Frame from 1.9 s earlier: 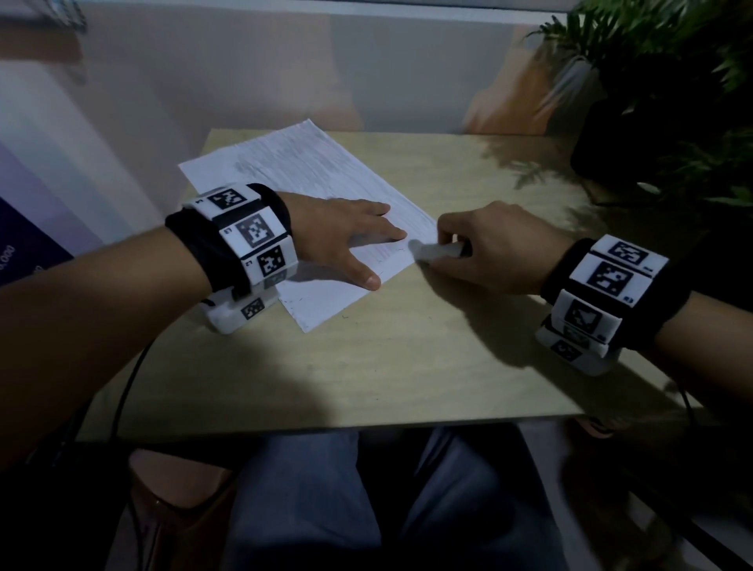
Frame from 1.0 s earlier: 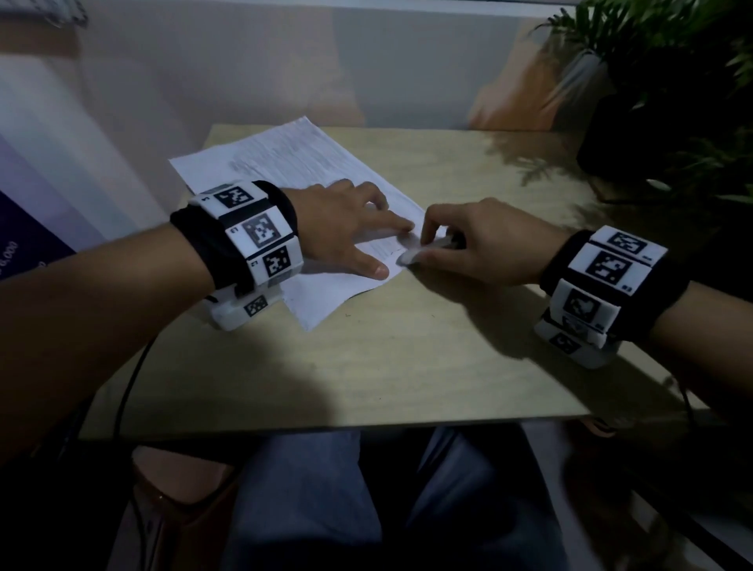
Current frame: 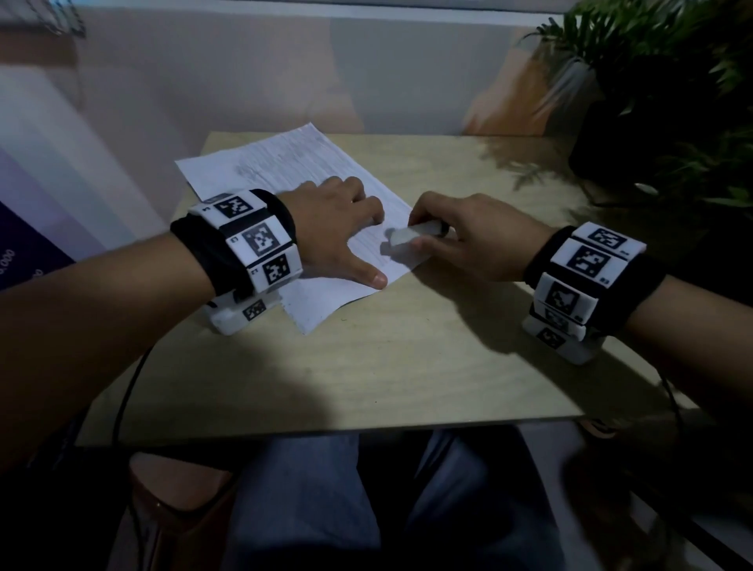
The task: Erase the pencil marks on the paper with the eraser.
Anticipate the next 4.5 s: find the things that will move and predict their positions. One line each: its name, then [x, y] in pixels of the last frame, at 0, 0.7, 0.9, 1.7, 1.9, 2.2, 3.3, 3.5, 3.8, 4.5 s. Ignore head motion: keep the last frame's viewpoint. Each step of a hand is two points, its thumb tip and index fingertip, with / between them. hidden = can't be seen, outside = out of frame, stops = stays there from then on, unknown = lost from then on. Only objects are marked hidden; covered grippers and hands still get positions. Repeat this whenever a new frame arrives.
white paper sheet with pencil marks: [309, 217] [363, 194] [354, 196] [404, 213] stops
white eraser with dark sleeve: [419, 232] [439, 217] [418, 234] [393, 287] [412, 292] [395, 292] [417, 307] [393, 294] [406, 289] [418, 295]
left hand: [390, 280]/[376, 222] [344, 227]/[385, 217] [375, 240]/[370, 206] [377, 290]/[400, 225] [373, 284]/[399, 225] [378, 290]/[399, 227] [372, 285]/[399, 225] [376, 294]/[398, 227] [373, 286]/[398, 224] [374, 285]/[400, 226]
right hand: [414, 237]/[418, 225] [430, 213]/[449, 214] [411, 231]/[421, 232] [377, 289]/[372, 288] [399, 291]/[394, 301] [382, 294]/[378, 299] [400, 301]/[402, 313] [383, 289]/[374, 294] [392, 290]/[395, 299] [403, 296]/[412, 302]

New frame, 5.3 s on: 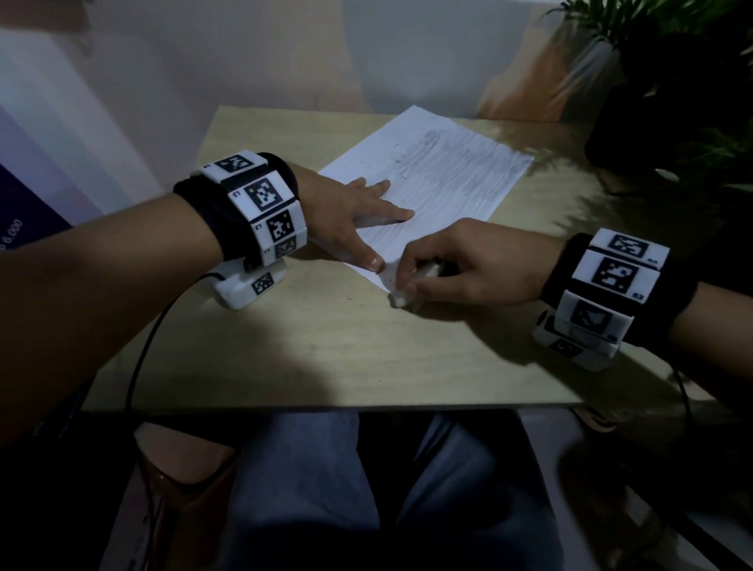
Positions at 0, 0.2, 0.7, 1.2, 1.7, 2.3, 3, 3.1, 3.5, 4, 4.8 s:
white paper sheet with pencil marks: [414, 194] [414, 194] [414, 194] [416, 193] [449, 187] [450, 186] [451, 191] [452, 192] [453, 193] [455, 195] [461, 199]
white eraser with dark sleeve: [416, 284] [401, 269] [406, 276] [432, 243] [431, 218] [419, 224] [415, 225] [406, 243] [407, 243] [410, 243] [402, 255]
left hand: [381, 266]/[409, 207] [382, 268]/[408, 205] [385, 269]/[409, 208] [381, 265]/[405, 199] [386, 249]/[378, 199] [390, 274]/[381, 194] [385, 270]/[384, 194] [384, 272]/[384, 193] [382, 273]/[384, 194] [376, 272]/[387, 194] [376, 250]/[387, 191]
right hand: [404, 284]/[402, 285] [393, 273]/[386, 270] [393, 283]/[388, 277] [408, 249]/[406, 241] [416, 228]/[421, 213] [401, 232]/[409, 223] [403, 225]/[405, 221] [398, 244]/[398, 240] [396, 239]/[402, 239] [395, 246]/[397, 243] [387, 257]/[389, 256]

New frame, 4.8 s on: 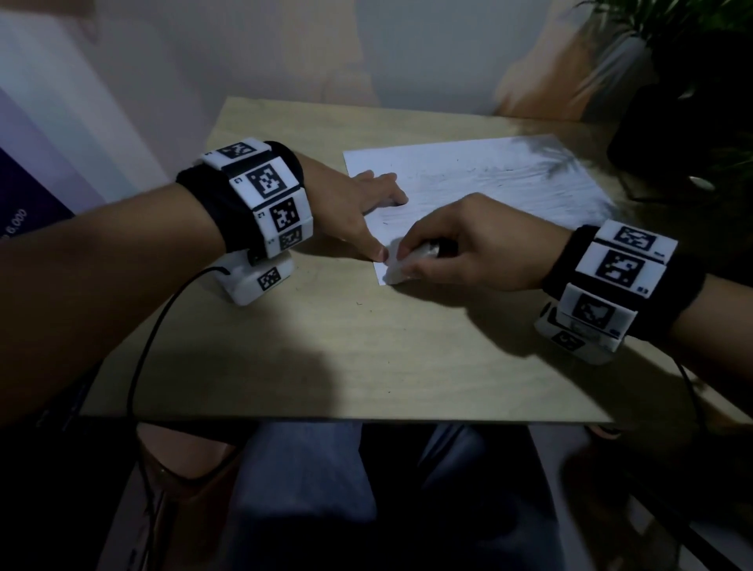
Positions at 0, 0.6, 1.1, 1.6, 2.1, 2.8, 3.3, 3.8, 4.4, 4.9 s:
white paper sheet with pencil marks: [478, 201] [478, 202] [478, 201] [478, 203] [478, 202] [480, 203] [483, 206] [498, 216] [499, 219] [504, 225]
white eraser with dark sleeve: [415, 260] [401, 266] [410, 241] [411, 268] [418, 245] [429, 238] [422, 270] [424, 226] [427, 232] [414, 252]
left hand: [387, 253]/[400, 190] [388, 256]/[399, 190] [383, 261]/[402, 193] [382, 270]/[401, 195] [384, 270]/[400, 194] [386, 271]/[401, 193] [386, 276]/[401, 194] [387, 275]/[415, 200] [389, 274]/[399, 191] [385, 277]/[403, 192]
right hand: [400, 263]/[401, 260] [386, 269]/[385, 262] [402, 233]/[404, 241] [399, 268]/[404, 268] [401, 246]/[407, 246] [416, 236]/[418, 239] [412, 270]/[407, 266] [416, 230]/[417, 215] [414, 232]/[421, 229] [410, 251]/[413, 244]

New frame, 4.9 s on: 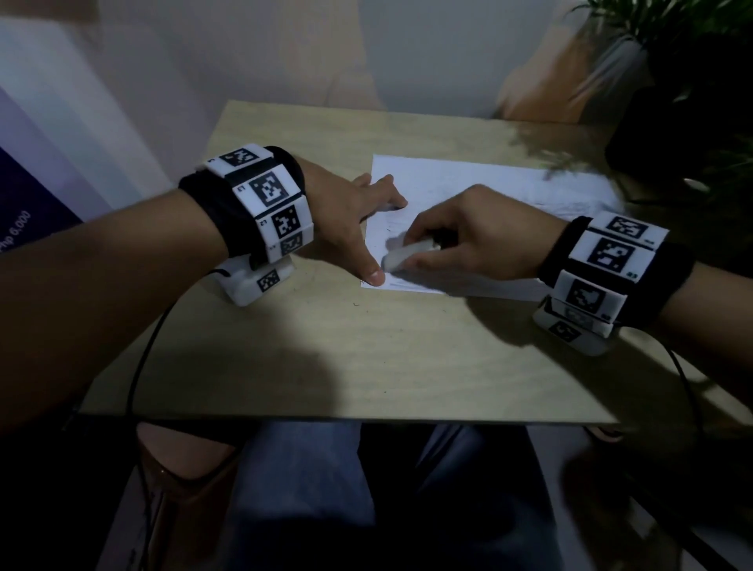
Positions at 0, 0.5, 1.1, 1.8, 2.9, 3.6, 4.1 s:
white eraser with dark sleeve: [411, 253] [421, 223] [414, 249] [414, 258] [421, 265] [421, 268] [426, 246]
right hand: [406, 252]/[410, 245] [407, 229]/[416, 221] [408, 254]/[416, 242] [410, 265]/[418, 255] [408, 270]/[424, 258] [407, 275]/[425, 263] [410, 249]/[424, 242]

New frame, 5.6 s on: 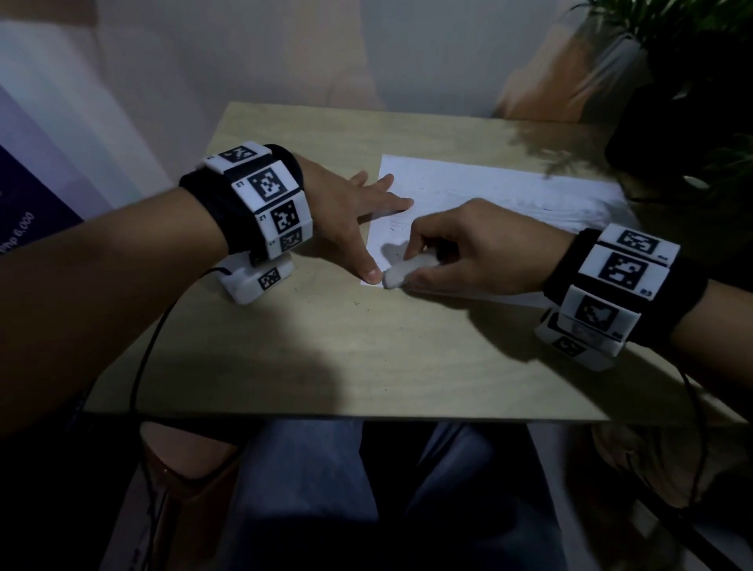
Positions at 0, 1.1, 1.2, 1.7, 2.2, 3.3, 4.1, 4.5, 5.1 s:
white eraser with dark sleeve: [412, 268] [417, 255] [415, 261] [427, 225] [420, 260] [418, 264] [426, 241] [429, 239] [423, 258]
right hand: [405, 276]/[416, 263] [408, 263]/[427, 254] [408, 270]/[426, 258] [417, 223]/[434, 222] [412, 263]/[425, 255] [416, 265]/[422, 260] [421, 237]/[426, 237] [421, 236]/[423, 235] [417, 254]/[417, 250]

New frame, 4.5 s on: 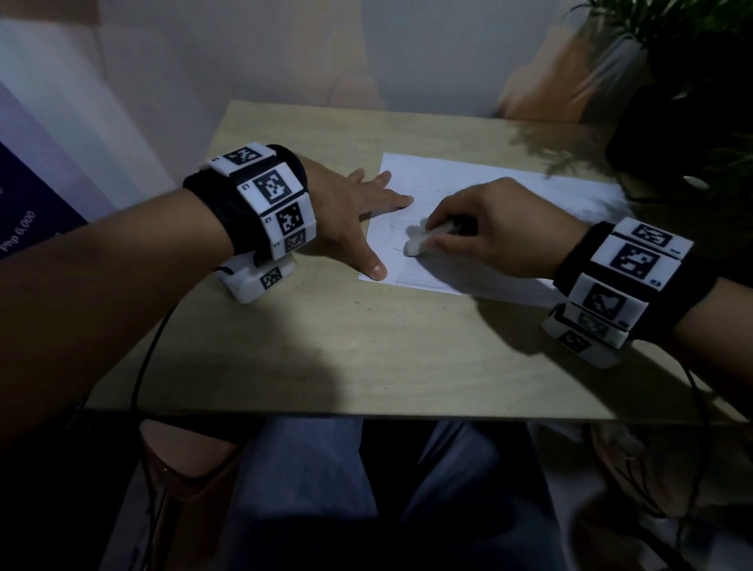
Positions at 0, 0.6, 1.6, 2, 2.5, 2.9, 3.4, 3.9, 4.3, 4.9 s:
white eraser with dark sleeve: [431, 238] [425, 257] [421, 244] [427, 238] [422, 274] [425, 257] [430, 232] [424, 256] [433, 241] [430, 253]
right hand: [422, 235]/[424, 234] [419, 253]/[418, 249] [410, 242]/[412, 236] [413, 238]/[419, 232] [410, 275]/[419, 269] [411, 262]/[418, 252] [428, 233]/[433, 216] [418, 259]/[437, 251] [419, 244]/[441, 238] [421, 259]/[438, 249]

